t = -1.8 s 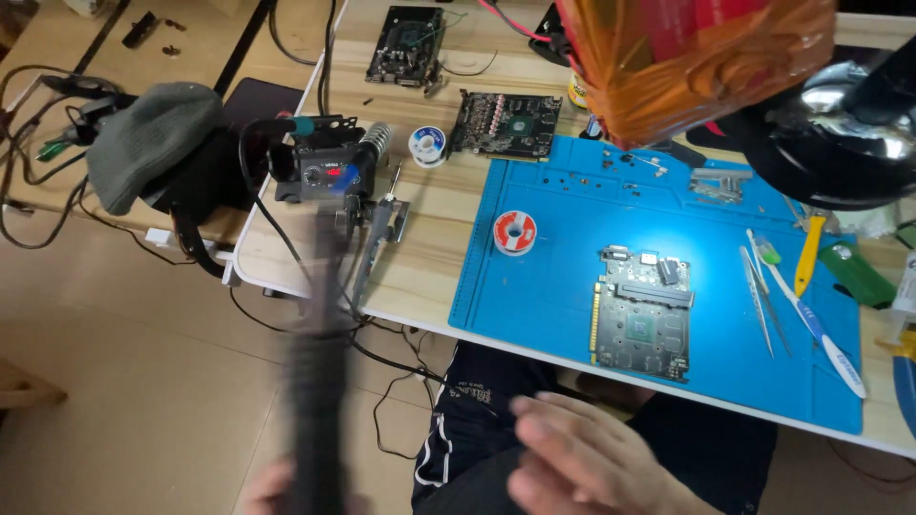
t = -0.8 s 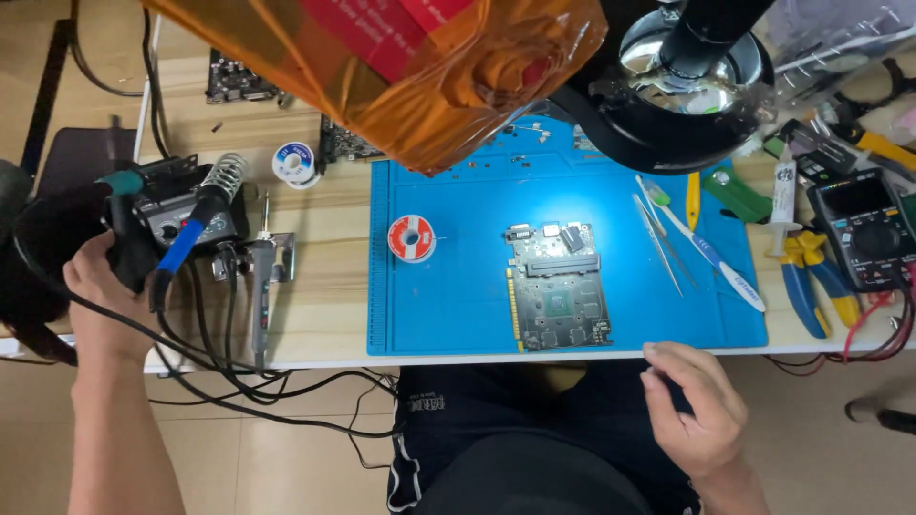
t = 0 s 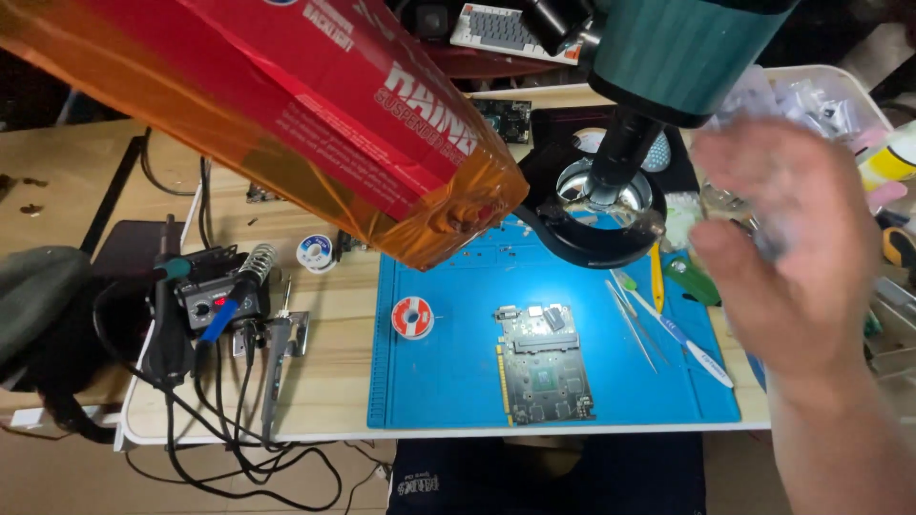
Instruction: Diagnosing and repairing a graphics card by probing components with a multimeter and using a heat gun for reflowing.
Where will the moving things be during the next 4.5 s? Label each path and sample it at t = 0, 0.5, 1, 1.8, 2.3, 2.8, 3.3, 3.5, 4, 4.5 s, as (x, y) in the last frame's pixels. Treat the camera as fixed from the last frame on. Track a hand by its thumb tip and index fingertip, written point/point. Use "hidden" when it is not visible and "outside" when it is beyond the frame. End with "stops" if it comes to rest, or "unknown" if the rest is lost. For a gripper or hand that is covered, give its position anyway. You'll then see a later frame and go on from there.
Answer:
teal digital microscope with ring light: (630, 129) (631, 153) (632, 179) (647, 163) (642, 171) stops
left hand: (161, 463)/(128, 441) (471, 475)/(444, 420) (537, 436)/(501, 354) (535, 433)/(509, 349) stops

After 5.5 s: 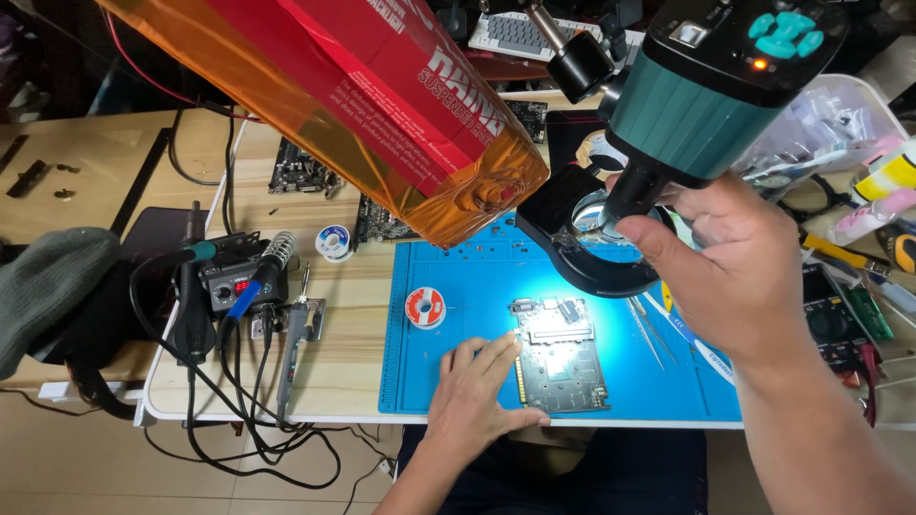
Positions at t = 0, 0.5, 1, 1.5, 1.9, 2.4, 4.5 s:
left hand: (544, 420)/(516, 344) (546, 422)/(517, 344) (545, 423)/(518, 344) (546, 425)/(519, 345) (483, 463)/(464, 408) (26, 451)/(8, 498) unknown
right hand: (621, 229)/(640, 171) (619, 230)/(640, 166) (620, 230)/(641, 166) (640, 232)/(669, 158) (757, 398)/(766, 386) outside/(550, 510) outside

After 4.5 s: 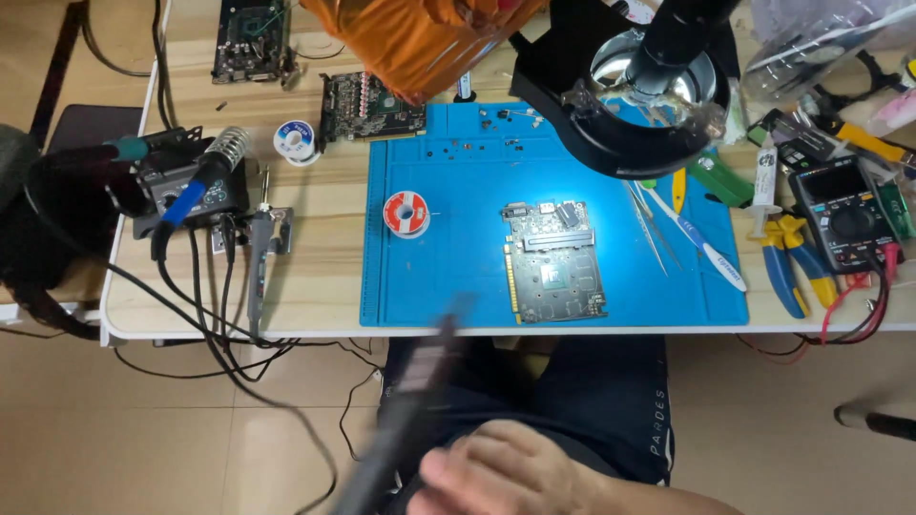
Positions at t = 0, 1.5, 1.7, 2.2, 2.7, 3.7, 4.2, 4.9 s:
black hot air gun: hidden (691, 333) (703, 325) (789, 258) (708, 209) (715, 210) (706, 211) (708, 203)
right hand: (425, 490)/(429, 470) (644, 293)/(713, 281) (648, 283)/(724, 273) (684, 233)/(717, 185) (628, 218)/(661, 193) (629, 216)/(656, 197) (623, 218)/(650, 190) (626, 221)/(656, 195)

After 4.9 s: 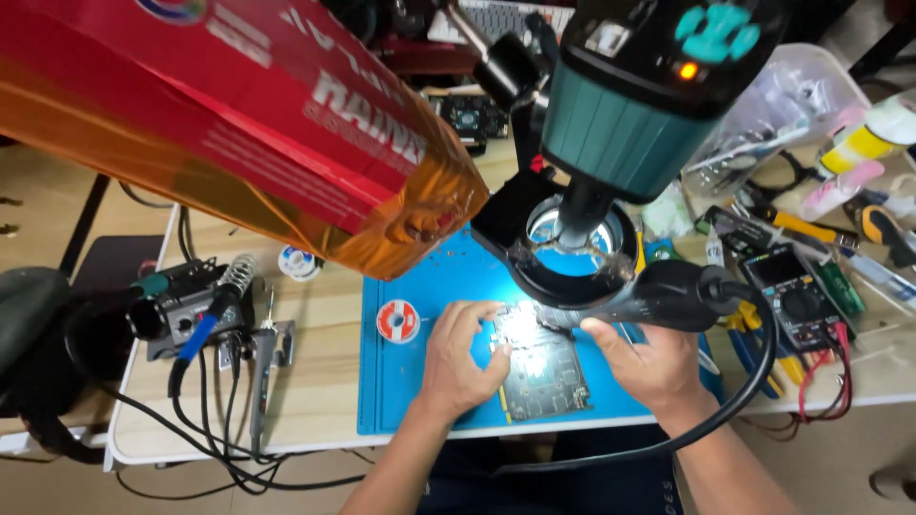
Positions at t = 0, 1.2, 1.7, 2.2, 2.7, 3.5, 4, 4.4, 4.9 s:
black hot air gun: (651, 302) (644, 305) (647, 306) (644, 307) (650, 313) (665, 319) stops
left hand: (510, 346)/(503, 306) (496, 343)/(490, 335) (494, 340)/(492, 345) (495, 338)/(493, 343) (499, 340)/(490, 352) stops
right hand: (585, 319)/(608, 295) (585, 331)/(595, 302) (586, 330)/(597, 303) (585, 331)/(596, 308) (588, 335)/(602, 309) (588, 322)/(614, 311) (581, 327)/(603, 315) (585, 325)/(610, 310) (593, 331)/(612, 316)

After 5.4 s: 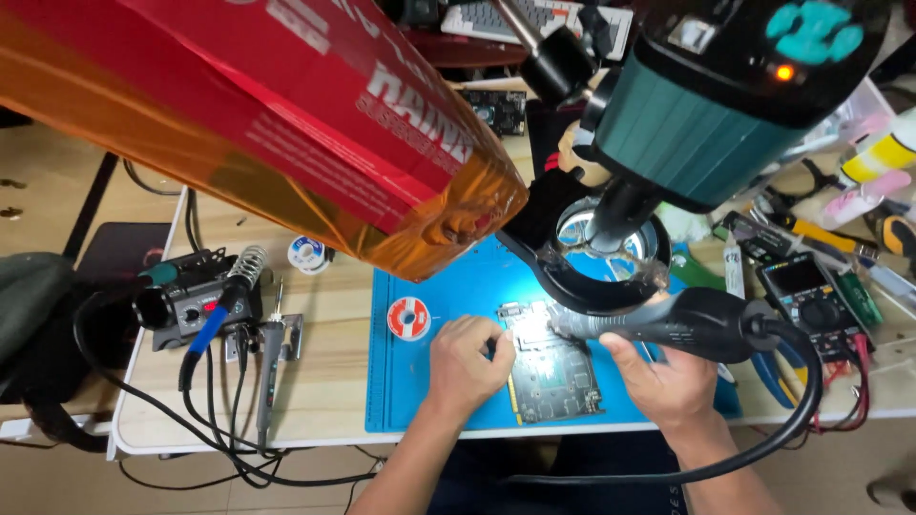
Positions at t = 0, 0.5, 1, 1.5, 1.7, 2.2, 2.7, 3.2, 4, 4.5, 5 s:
black hot air gun: (673, 325) (662, 323) (667, 315) (671, 313) (669, 311) (666, 308) (666, 304) (668, 302) (677, 309) (689, 324) (682, 316)
left hand: (509, 334)/(499, 349) (508, 335)/(498, 351) (507, 335)/(498, 351) (507, 337)/(497, 353) (507, 337)/(497, 353) (506, 337)/(496, 353) (511, 349)/(484, 372) (513, 349)/(483, 374) (499, 337)/(469, 369) (490, 328)/(465, 365) (491, 329)/(466, 366)
right hand: (600, 332)/(628, 312) (600, 342)/(619, 315) (604, 337)/(619, 309) (607, 336)/(623, 311) (607, 334)/(619, 310) (604, 333)/(618, 309) (606, 328)/(617, 304) (608, 327)/(621, 304) (613, 329)/(631, 308) (619, 326)/(641, 312) (609, 324)/(632, 310)

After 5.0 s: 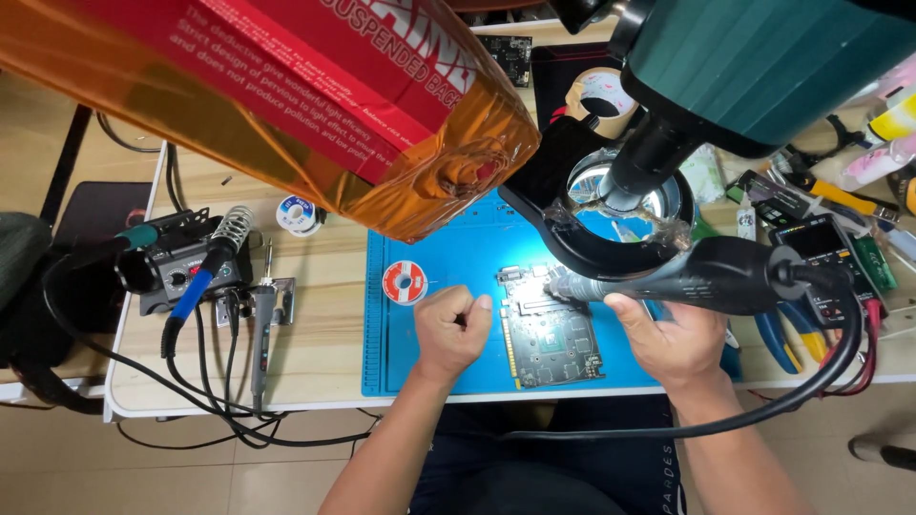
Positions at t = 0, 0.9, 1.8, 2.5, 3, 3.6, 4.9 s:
black hot air gun: (687, 280) (684, 271) (682, 268) (685, 270) (683, 273) (678, 266) (675, 264)

